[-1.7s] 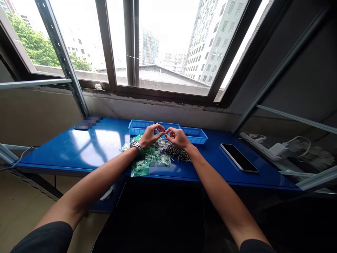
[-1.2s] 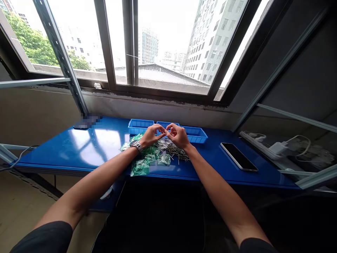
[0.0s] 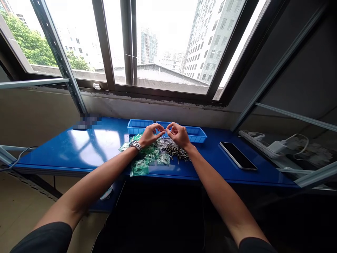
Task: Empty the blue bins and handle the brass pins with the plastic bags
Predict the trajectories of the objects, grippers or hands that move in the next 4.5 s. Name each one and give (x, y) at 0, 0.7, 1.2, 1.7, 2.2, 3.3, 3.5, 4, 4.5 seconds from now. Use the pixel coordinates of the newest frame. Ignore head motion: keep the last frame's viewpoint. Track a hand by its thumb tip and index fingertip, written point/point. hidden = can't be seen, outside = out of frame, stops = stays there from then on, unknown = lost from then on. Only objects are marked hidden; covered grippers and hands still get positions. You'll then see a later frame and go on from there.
small brass pin: (165, 131) (165, 130) (164, 130) (165, 130) (165, 131) (165, 132) (177, 129) hidden hidden
right hand: (166, 130)/(167, 131) (166, 131)/(167, 132) (165, 132)/(166, 132) (166, 131)/(167, 132) (165, 133)/(166, 133) (166, 134)/(167, 135) (177, 129)/(178, 131) (188, 144)/(190, 146) (184, 148)/(186, 150)

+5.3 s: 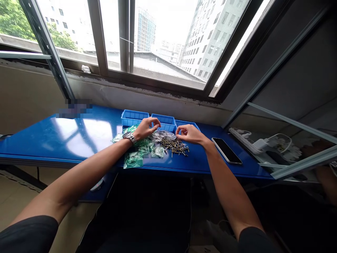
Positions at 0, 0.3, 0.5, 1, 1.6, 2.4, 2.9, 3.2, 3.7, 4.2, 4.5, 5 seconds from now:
small brass pin: (176, 136) (164, 123) stops
right hand: (177, 136)/(177, 137) (164, 120)/(165, 122) (161, 120)/(162, 121) (160, 126)/(162, 126) (162, 125)/(164, 126) (163, 125)/(164, 125) (163, 125)/(164, 125) (161, 127)/(162, 127) (163, 125)/(164, 125) (161, 127)/(162, 127) (163, 126)/(164, 126) (163, 125)/(164, 125)

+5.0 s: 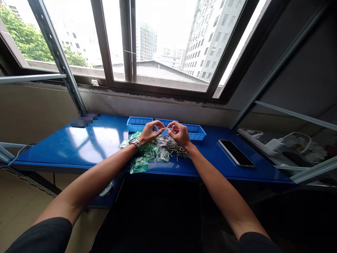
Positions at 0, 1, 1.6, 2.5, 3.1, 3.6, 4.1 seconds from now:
small brass pin: (166, 128) (166, 128) (188, 129) hidden hidden hidden hidden
small brass pin: hidden hidden hidden (189, 159) (188, 144) (167, 128) (166, 129)
right hand: (167, 129)/(168, 130) (166, 130)/(167, 131) (187, 128)/(188, 130) (190, 159)/(193, 160) (190, 144)/(191, 146) (167, 128)/(169, 130) (167, 129)/(168, 130)

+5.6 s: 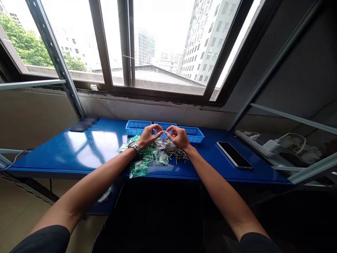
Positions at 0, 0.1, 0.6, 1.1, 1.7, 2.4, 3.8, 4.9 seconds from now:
small brass pin: (164, 131) (165, 132) (163, 132) (165, 132) (163, 132) (164, 132) (178, 126) hidden
right hand: (165, 133)/(166, 134) (166, 132)/(166, 133) (164, 134)/(165, 135) (165, 132)/(166, 133) (163, 135)/(164, 135) (166, 132)/(166, 133) (178, 128)/(179, 129) (190, 152)/(191, 154)

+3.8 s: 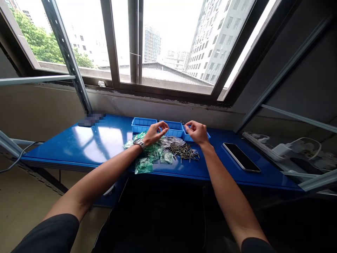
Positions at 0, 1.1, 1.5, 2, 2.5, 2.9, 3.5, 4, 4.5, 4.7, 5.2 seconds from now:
small brass pin: hidden hidden hidden (195, 154) (193, 153) (187, 141) (170, 131) stops
right hand: (184, 127)/(185, 128) (195, 151)/(196, 153) (196, 152)/(197, 154) (194, 153)/(197, 155) (193, 154)/(197, 155) (187, 141)/(187, 144) (170, 133)/(171, 134) (169, 130)/(171, 130) (168, 132)/(170, 133) (167, 133)/(169, 133) (169, 130)/(171, 131)

